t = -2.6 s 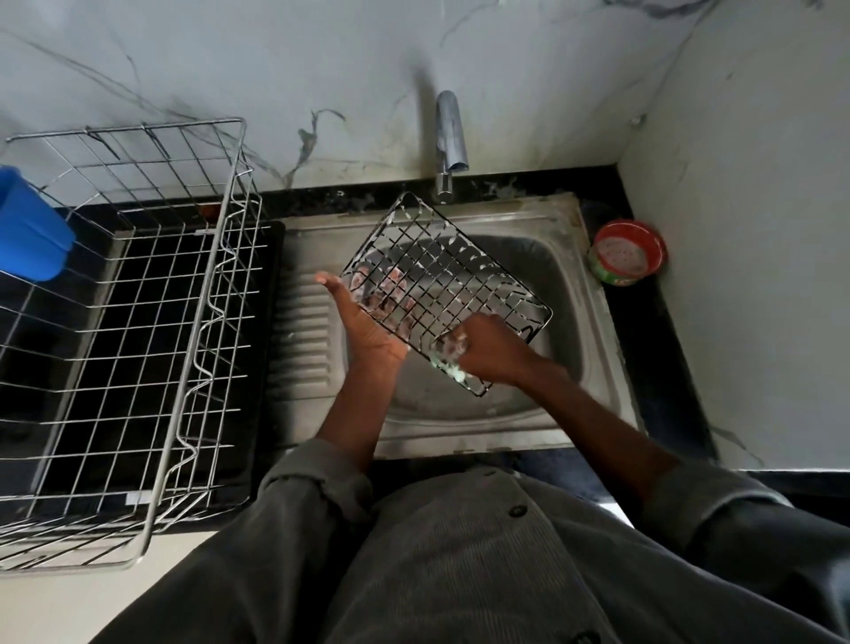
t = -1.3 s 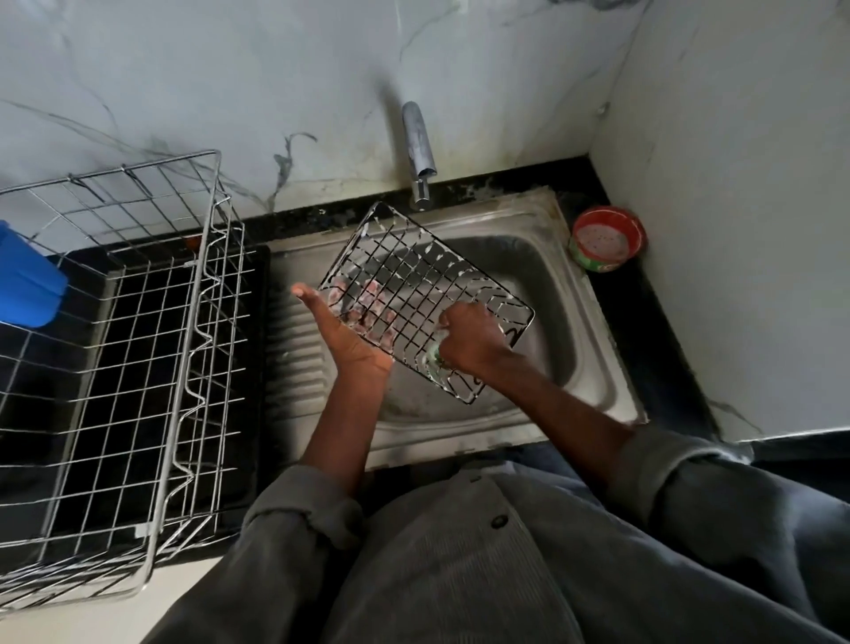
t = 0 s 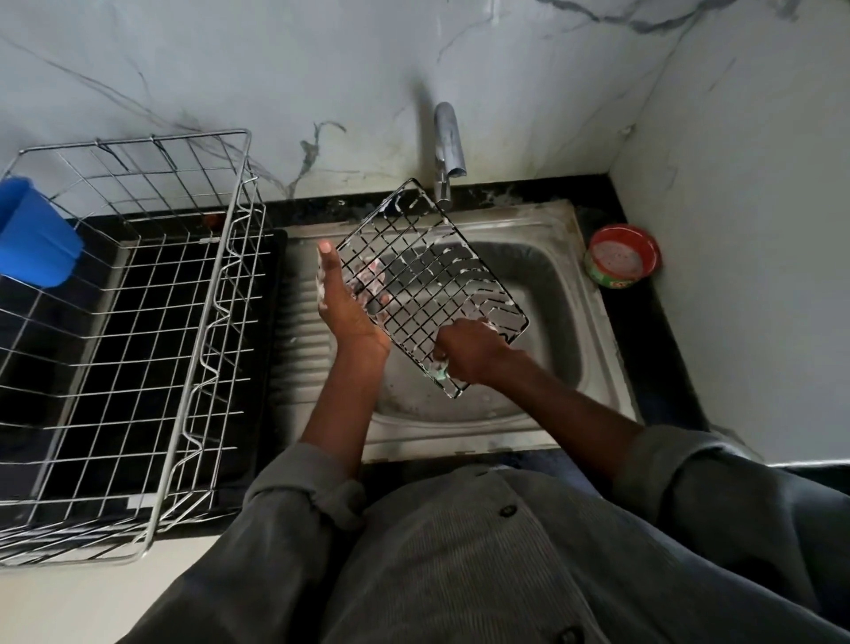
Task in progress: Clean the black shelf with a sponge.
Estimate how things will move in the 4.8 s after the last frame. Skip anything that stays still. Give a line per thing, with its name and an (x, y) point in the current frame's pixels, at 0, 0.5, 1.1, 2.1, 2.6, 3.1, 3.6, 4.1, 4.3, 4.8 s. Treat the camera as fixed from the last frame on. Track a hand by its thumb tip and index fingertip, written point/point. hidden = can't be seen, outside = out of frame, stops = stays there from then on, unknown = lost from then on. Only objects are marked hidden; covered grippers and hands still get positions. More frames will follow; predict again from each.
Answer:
black wire shelf basket: (425, 285) (437, 308) (489, 306) (500, 313) (503, 306) (506, 314) (486, 310) (481, 305) (473, 303) (461, 286)
green sponge: (440, 368) (413, 301) (447, 266) (439, 270) (463, 248) (484, 247) (505, 241) (484, 229) (491, 242) (501, 282)
left hand: (335, 244)/(346, 254) (359, 253)/(368, 272) (392, 245)/(402, 260) (420, 249)/(417, 282) (420, 246)/(416, 276) (443, 254)/(424, 271) (425, 239)/(415, 254) (422, 206)/(394, 270) (422, 185)/(408, 245) (456, 205)/(437, 222)
right hand: (448, 364)/(436, 352) (423, 311)/(425, 304) (454, 276)/(457, 276) (442, 267)/(439, 271) (464, 253)/(458, 247) (485, 241)/(482, 227) (512, 249)/(513, 234) (490, 237)/(492, 221) (493, 253)/(497, 239) (514, 288)/(516, 285)

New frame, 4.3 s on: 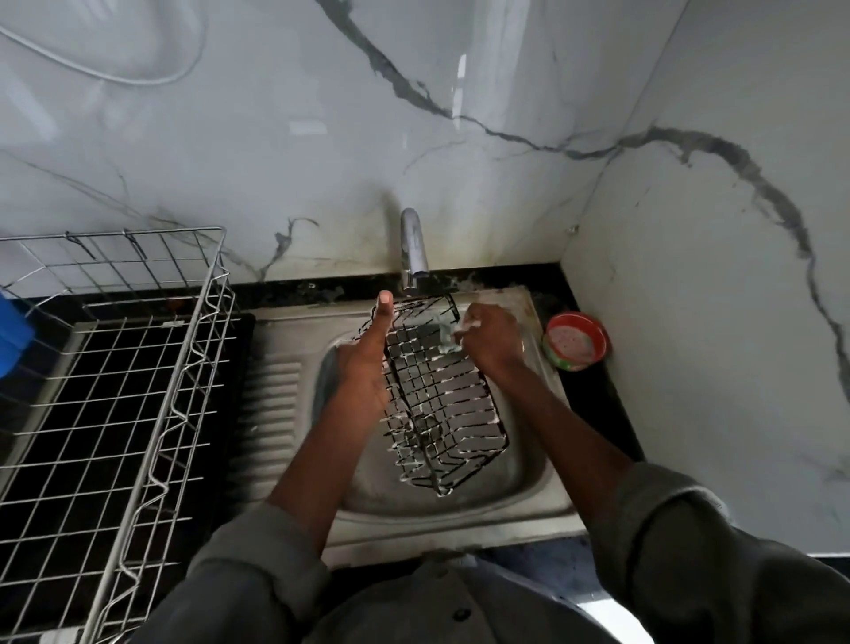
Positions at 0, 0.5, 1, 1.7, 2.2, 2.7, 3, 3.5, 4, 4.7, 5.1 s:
black wire shelf basket: (438, 393) (427, 373) (439, 370) (443, 366) (447, 354) (462, 345) (464, 343) (464, 347) (470, 345) (474, 360) (463, 350)
green sponge: (454, 332) (466, 365) (481, 349) (481, 343) (487, 352) (419, 382) (411, 387) (401, 416) (401, 402) (432, 407) (431, 421)
left hand: (388, 290)/(375, 335) (420, 307)/(404, 314) (406, 391)/(396, 381) (398, 399)/(398, 384) (395, 378)/(387, 360) (410, 368)/(403, 363) (413, 370)/(407, 370) (404, 375)/(406, 369) (408, 374)/(408, 361) (416, 379)/(406, 359) (404, 377)/(394, 360)
right hand: (457, 342)/(460, 330) (478, 371)/(480, 369) (491, 353)/(488, 344) (491, 363)/(495, 342) (519, 349)/(508, 330) (433, 378)/(420, 369) (432, 392)/(422, 370) (421, 413)/(408, 405) (417, 409)/(407, 400) (435, 424)/(432, 407) (438, 432)/(432, 417)

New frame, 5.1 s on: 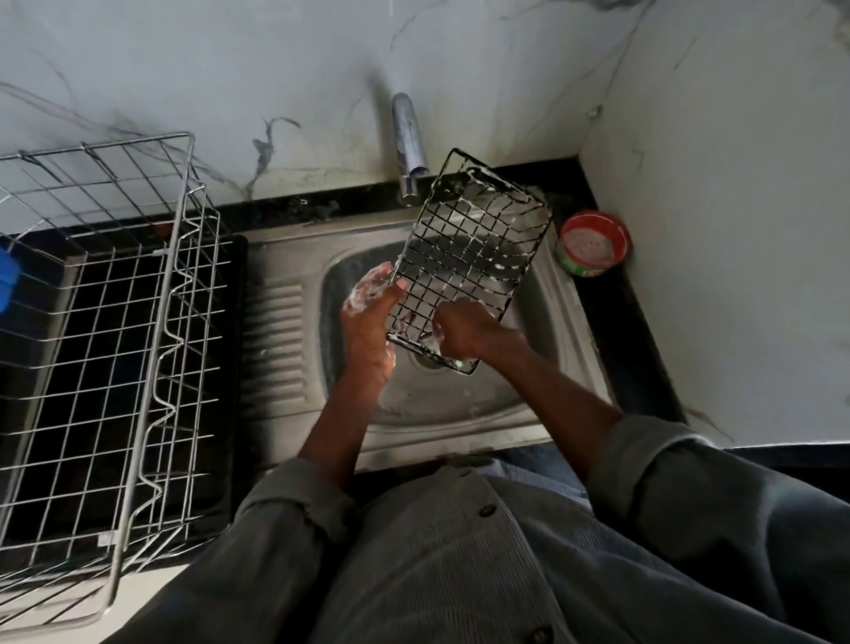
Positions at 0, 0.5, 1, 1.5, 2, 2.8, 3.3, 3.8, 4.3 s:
black wire shelf basket: (469, 258) (467, 255) (460, 293) (425, 297) (456, 293) (444, 267) (437, 301) (443, 300) (450, 283)
green sponge: (438, 335) (424, 348) (400, 352) (432, 303) (411, 308) (403, 301) (389, 365) (404, 341) (419, 324)
left hand: (407, 289)/(395, 274) (406, 286)/(391, 276) (412, 286)/(391, 278) (457, 255)/(371, 245) (392, 281)/(402, 282) (357, 276)/(372, 269) (361, 271)/(357, 273) (370, 268)/(375, 275) (378, 256)/(384, 258)
right hand: (446, 345)/(439, 330) (410, 330)/(407, 332) (410, 361)/(397, 346) (428, 314)/(429, 306) (422, 313)/(416, 298) (418, 314)/(404, 301) (402, 358)/(390, 358) (419, 331)/(406, 328) (433, 329)/(413, 316)

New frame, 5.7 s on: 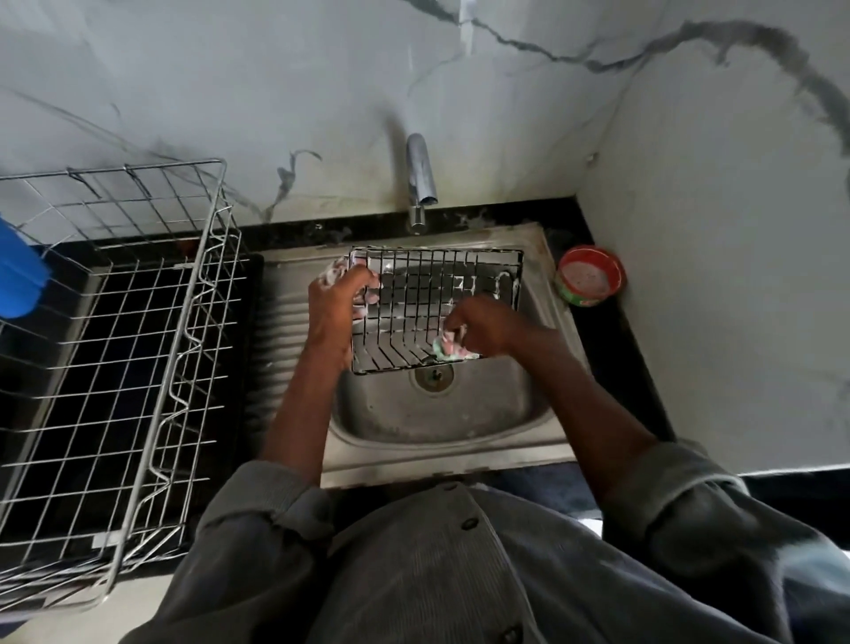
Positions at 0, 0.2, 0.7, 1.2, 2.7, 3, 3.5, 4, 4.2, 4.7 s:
black wire shelf basket: (433, 305) (440, 298) (430, 304) (403, 295) (451, 315) (450, 307) (444, 301) (441, 298) (443, 301) (439, 306)
green sponge: (450, 348) (446, 331) (457, 317) (471, 313) (471, 307) (499, 301) (478, 309) (453, 335) (479, 328) (453, 330)
left hand: (374, 273)/(373, 270) (382, 262)/(383, 259) (377, 271)/(376, 273) (365, 244)/(334, 261) (461, 260)/(392, 262) (445, 247)/(379, 251) (443, 245)/(376, 245) (439, 241)/(371, 234) (437, 245)/(372, 234) (417, 254)/(370, 251)
right hand: (468, 339)/(449, 335) (454, 338)/(442, 328) (478, 328)/(462, 316) (484, 317)/(478, 306) (480, 321)/(473, 318) (514, 313)/(510, 304) (489, 323)/(487, 316) (458, 340)/(458, 332) (476, 333)/(483, 317) (484, 351)/(486, 331)

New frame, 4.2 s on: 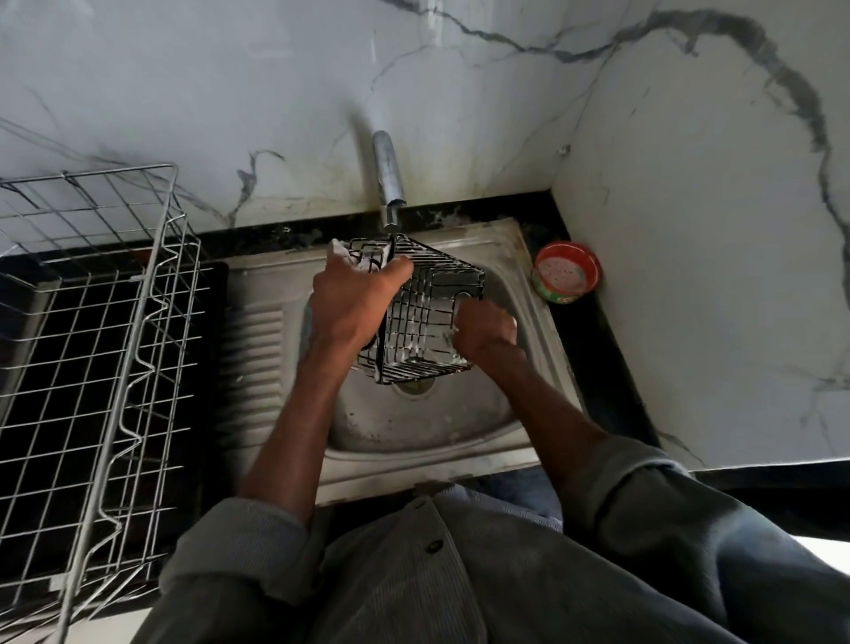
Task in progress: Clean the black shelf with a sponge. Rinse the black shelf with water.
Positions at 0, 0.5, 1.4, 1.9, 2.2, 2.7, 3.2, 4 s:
black wire shelf basket: (416, 309) (412, 314) (429, 330) (416, 331) (402, 341) (394, 347) (432, 307) (418, 305)
green sponge: (456, 332) (428, 335) (368, 341) (399, 343) (388, 318) (406, 339) (563, 263) (553, 272)
left hand: (406, 252)/(337, 241) (386, 261)/(337, 258) (369, 284)/(375, 300) (360, 280)/(357, 299) (374, 291)/(376, 303) (363, 298)/(359, 311) (407, 254)/(381, 282) (368, 291)/(378, 301)
right hand: (453, 337)/(460, 319) (462, 355)/(464, 333) (379, 361)/(365, 358) (412, 360)/(395, 353) (410, 332)/(385, 316) (425, 334)/(408, 325) (573, 262)/(581, 256) (452, 283)/(460, 313)

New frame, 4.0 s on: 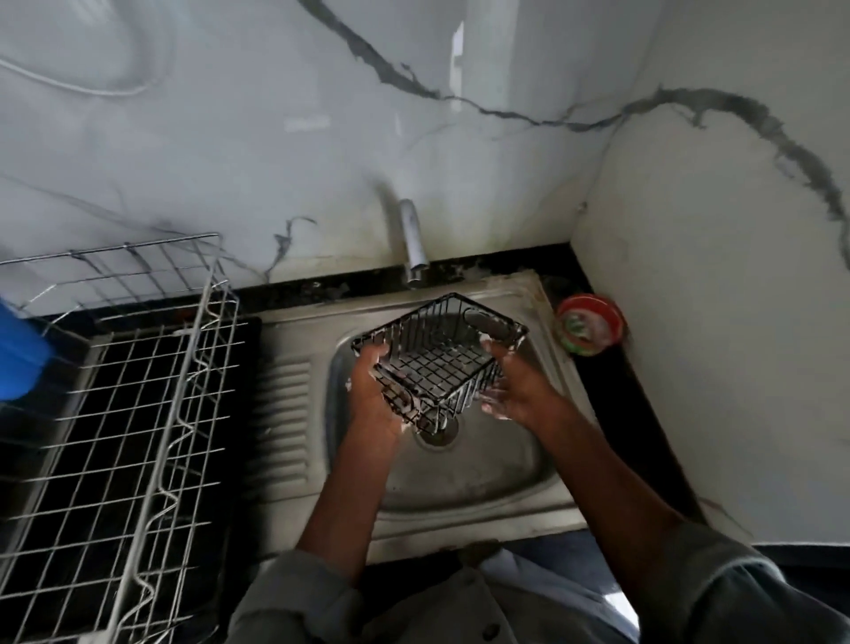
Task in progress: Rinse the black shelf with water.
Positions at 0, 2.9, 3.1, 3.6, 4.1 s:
black wire shelf basket: (440, 361) (475, 390) (469, 394) (465, 392) (462, 395)
left hand: (392, 349)/(402, 359) (426, 305)/(432, 308) (438, 309)/(447, 310) (439, 290)/(441, 301) (439, 299)/(435, 307)
right hand: (474, 340)/(481, 366) (464, 390)/(487, 330) (464, 394)/(486, 330) (464, 397)/(478, 332) (464, 407)/(471, 336)

